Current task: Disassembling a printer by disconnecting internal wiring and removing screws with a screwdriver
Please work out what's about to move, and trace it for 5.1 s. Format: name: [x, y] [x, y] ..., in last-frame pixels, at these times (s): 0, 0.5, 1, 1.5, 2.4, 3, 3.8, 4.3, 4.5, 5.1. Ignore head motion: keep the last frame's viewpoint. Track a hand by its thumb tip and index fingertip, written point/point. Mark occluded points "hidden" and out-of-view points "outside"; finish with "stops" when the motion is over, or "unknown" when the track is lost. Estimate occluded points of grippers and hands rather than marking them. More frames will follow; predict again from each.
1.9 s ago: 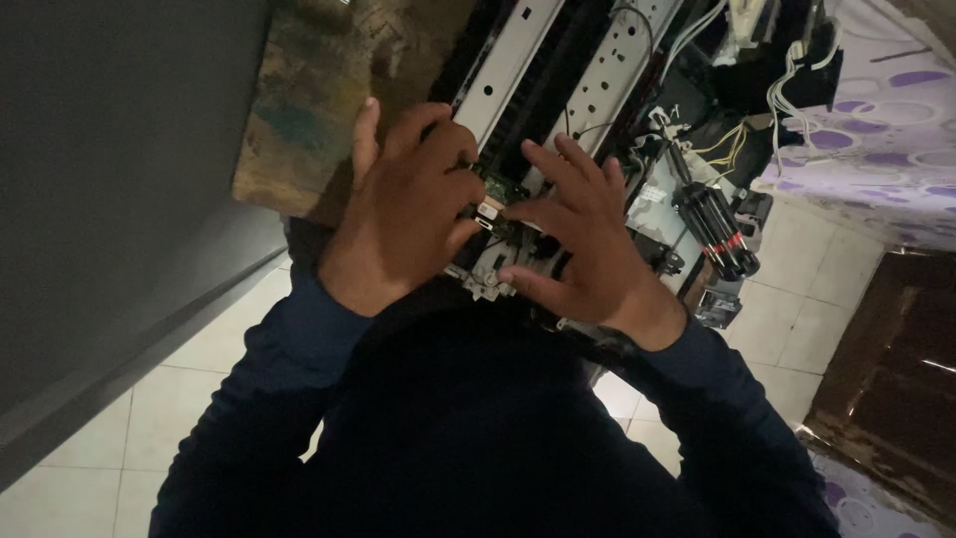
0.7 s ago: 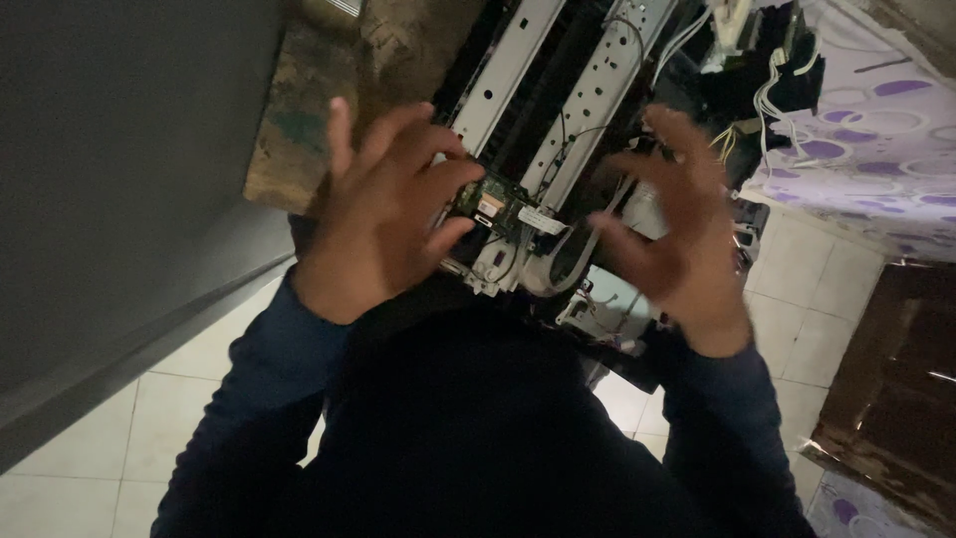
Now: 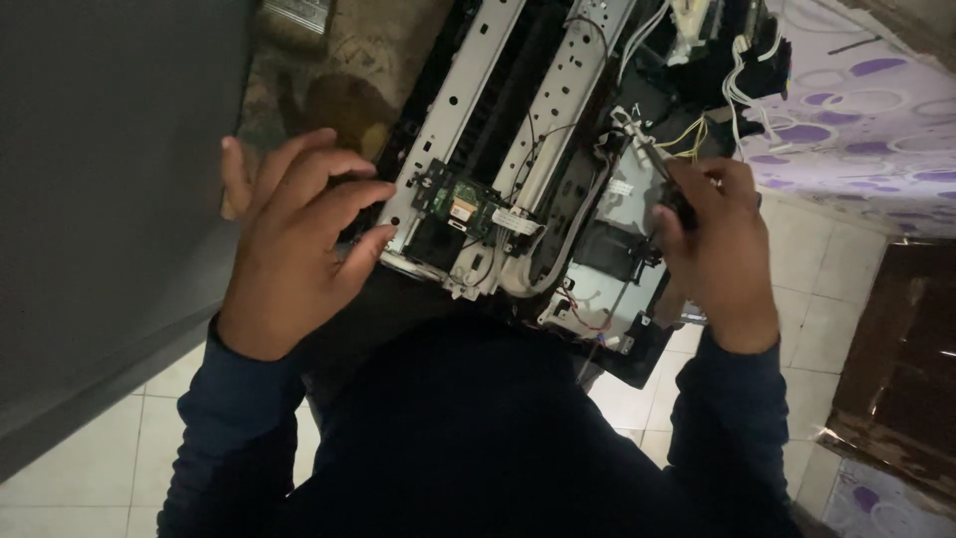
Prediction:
slim black screwdriver: [666, 179] [595, 283] [522, 278] [521, 280] [511, 258] [505, 252] [534, 232] [470, 206] stops
small green circuit board with white ribbon cable: [469, 206] [469, 206] [476, 207] [478, 210] [481, 206] [480, 203] [468, 201] [465, 196] [464, 195] [481, 190]
left hand: [387, 225]/[386, 199] [428, 235]/[436, 209] [451, 234]/[461, 215] [452, 231]/[461, 215] [440, 227]/[463, 217] [439, 228]/[462, 209] [449, 255]/[457, 225] [443, 259]/[449, 243] [440, 263]/[452, 237] [438, 262]/[458, 215]
right hand: [664, 214]/[671, 171] [581, 321]/[580, 258] [523, 313]/[518, 258] [519, 308]/[516, 259] [532, 291]/[526, 262] [529, 302]/[522, 258] [523, 248]/[528, 226] [487, 239]/[499, 228] [482, 231]/[496, 218] [489, 230]/[516, 228]

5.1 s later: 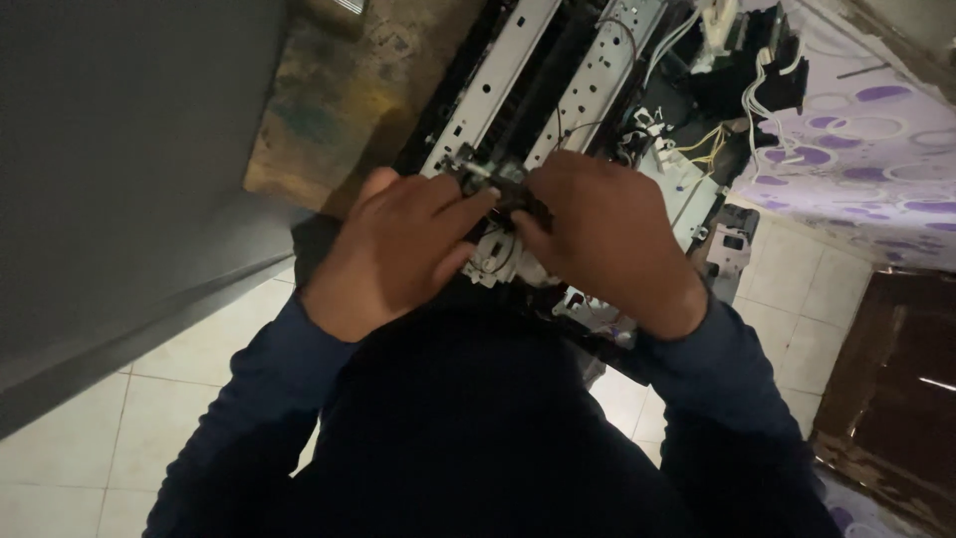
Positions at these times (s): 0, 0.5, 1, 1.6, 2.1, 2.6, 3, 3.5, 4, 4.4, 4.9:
slim black screwdriver: [505, 185] [764, 186] [735, 203] [749, 215] [760, 267] [727, 270] [699, 266] [699, 256] [699, 256] hidden hidden
small green circuit board with white ribbon cable: [511, 176] [715, 215] [697, 238] [684, 247] stops
black printer module with clear cover and label: [475, 167] [475, 167] [475, 167] [475, 167] [475, 167] [475, 167] [475, 167] [475, 167] [475, 167] [475, 167] [496, 192]
left hand: [464, 244]/[489, 198] [457, 244]/[474, 200] [461, 247]/[481, 208] [517, 305]/[552, 274] [709, 507]/[728, 505] outside/[658, 527] [592, 488]/[624, 438] [522, 325]/[535, 315] [570, 435]/[584, 407] [497, 260]/[505, 260] [477, 256]/[468, 263]
right hand: [519, 214]/[546, 213] [712, 183]/[719, 201] [700, 214]/[716, 245] [711, 216]/[729, 219] [701, 254]/[747, 242] [674, 268]/[716, 231] [661, 272]/[692, 250] [678, 277]/[714, 254] [700, 268]/[722, 259] [679, 247]/[696, 278] [566, 262]/[570, 229]

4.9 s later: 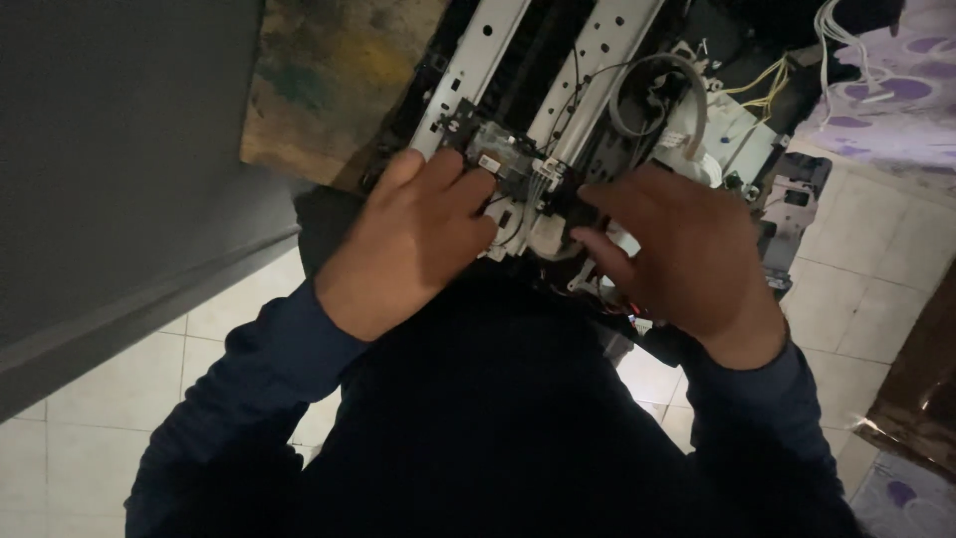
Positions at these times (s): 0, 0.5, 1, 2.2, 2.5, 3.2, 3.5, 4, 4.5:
red and black multi-bit screwdriver: [639, 317] [639, 317] [639, 317] [639, 317] [639, 317] [753, 274] [748, 271] [723, 309] [712, 336]
black printer module with clear cover and label: [499, 155] [500, 158] [495, 158] [475, 202] stops
grey cable with white connector: [605, 164] [576, 216] [557, 229] [570, 259] stops
left hand: [478, 228]/[466, 236] [473, 248]/[480, 240] [467, 251]/[467, 258] [448, 262]/[458, 250] [468, 251]/[480, 241] [477, 254]/[490, 243] [475, 253]/[491, 242] [613, 397]/[635, 219] [635, 391]/[651, 307]
right hand: [578, 232]/[583, 195] [561, 213]/[570, 162] [543, 219]/[557, 168] [703, 198]/[710, 190] [780, 258]/[747, 219] [730, 241]/[709, 221] [746, 262]/[716, 232] [703, 257]/[673, 255] [658, 291]/[655, 225]

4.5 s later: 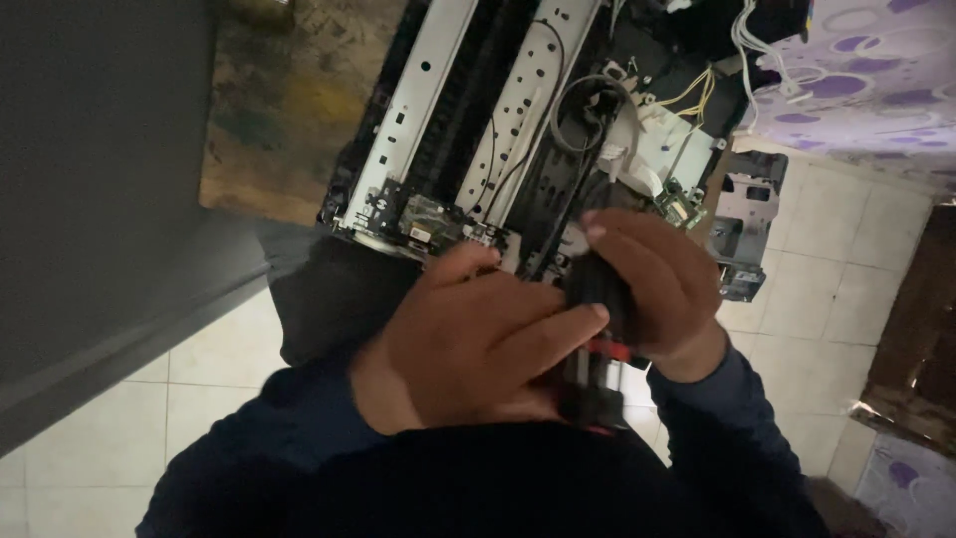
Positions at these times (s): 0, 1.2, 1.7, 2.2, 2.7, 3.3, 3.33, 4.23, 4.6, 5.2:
red and black multi-bit screwdriver: [597, 341] [537, 364] [553, 353] [673, 368] [831, 275] [685, 256] [674, 253] [610, 254] [634, 254] [648, 106]
black printer module with clear cover and label: [430, 223] [430, 223] [430, 223] [430, 223] [430, 223] [430, 223] [430, 223] [425, 228] [416, 206] [411, 201]
grey cable with white connector: [559, 232] [559, 232] [559, 232] [559, 232] [559, 232] [559, 232] [559, 232] [559, 232] [559, 232] [524, 276]
left hand: [589, 398]/[592, 315] [458, 228]/[471, 239] [475, 224]/[476, 232] [495, 203]/[512, 190] [653, 119]/[647, 133] [648, 89]/[662, 71] [626, 97]/[647, 68] [408, 237]/[419, 205] [457, 265]/[442, 247] [464, 283]/[452, 245]
right hand: [599, 299]/[593, 236] [497, 339]/[489, 306] [508, 333]/[498, 285] [604, 360]/[594, 289] [713, 281]/[739, 244] [640, 311]/[657, 266] [634, 312]/[654, 266] [611, 290]/[636, 259] [634, 298]/[647, 247] [583, 147]/[572, 135]

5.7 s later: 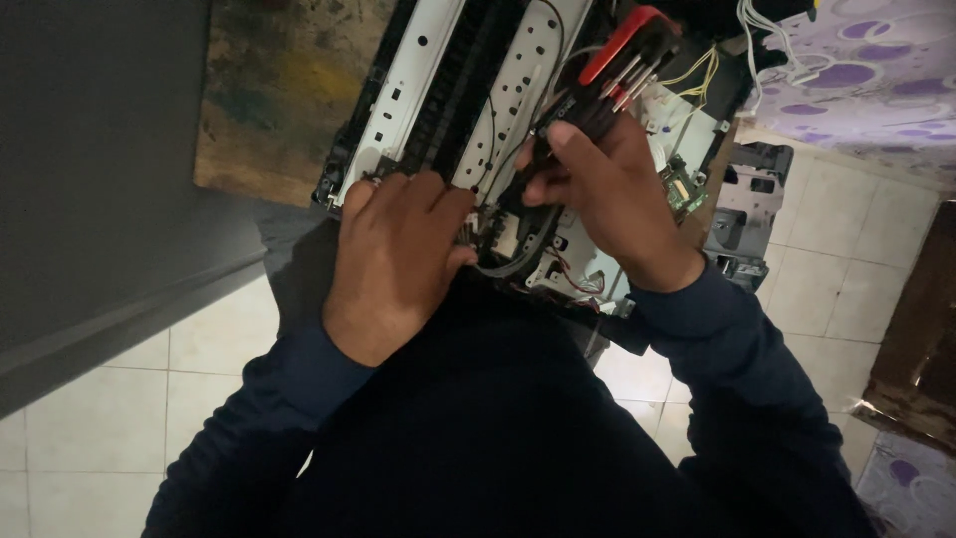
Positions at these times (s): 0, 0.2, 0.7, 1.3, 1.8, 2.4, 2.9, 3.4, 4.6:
red and black multi-bit screwdriver: [609, 78] [613, 75] [765, 125] [682, 235] [618, 264] [596, 264] stops
black printer module with clear cover and label: [411, 176] [410, 176] [430, 205] stops
grey cable with white connector: [524, 257] [524, 257] [510, 254] [507, 270] [490, 270] [490, 277] [469, 299] hidden [489, 274]
left hand: [465, 262]/[472, 206] [460, 259]/[461, 217] [458, 284]/[456, 261] [463, 310]/[463, 298] [401, 279]/[378, 295] [425, 298]/[421, 315] [428, 290]/[431, 299] [417, 372]/[463, 293] [438, 262]/[434, 262]
right hand: [556, 125]/[542, 120] [563, 121]/[539, 138] [718, 166]/[676, 153] [665, 288]/[667, 253] [639, 295]/[634, 242] [611, 306]/[635, 250] [480, 308]/[491, 309] [469, 274]/[453, 247] [495, 243]/[516, 246]

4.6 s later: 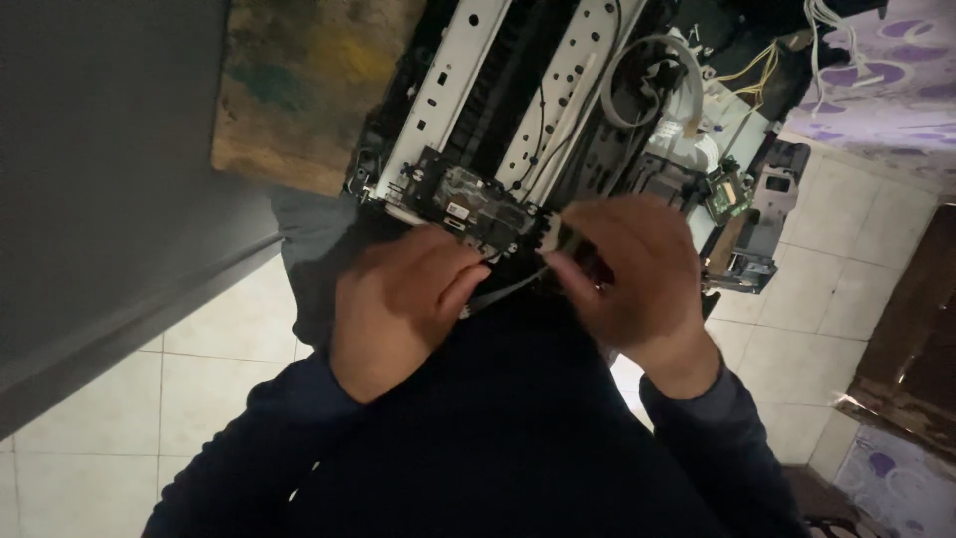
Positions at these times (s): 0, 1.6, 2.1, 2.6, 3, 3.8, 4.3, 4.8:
thin black wire: [569, 134] [577, 82] [581, 79] [588, 74] [569, 82] [556, 158] [566, 162] [565, 145]
left hand: [482, 267]/[478, 266] [479, 300]/[501, 280] [505, 328]/[515, 308] [481, 311]/[496, 291] [496, 323]/[492, 318] [509, 338]/[499, 311] [449, 317]/[486, 307] [428, 323]/[480, 300]
right hand: [541, 249]/[565, 254] [597, 10]/[596, 19] unknown

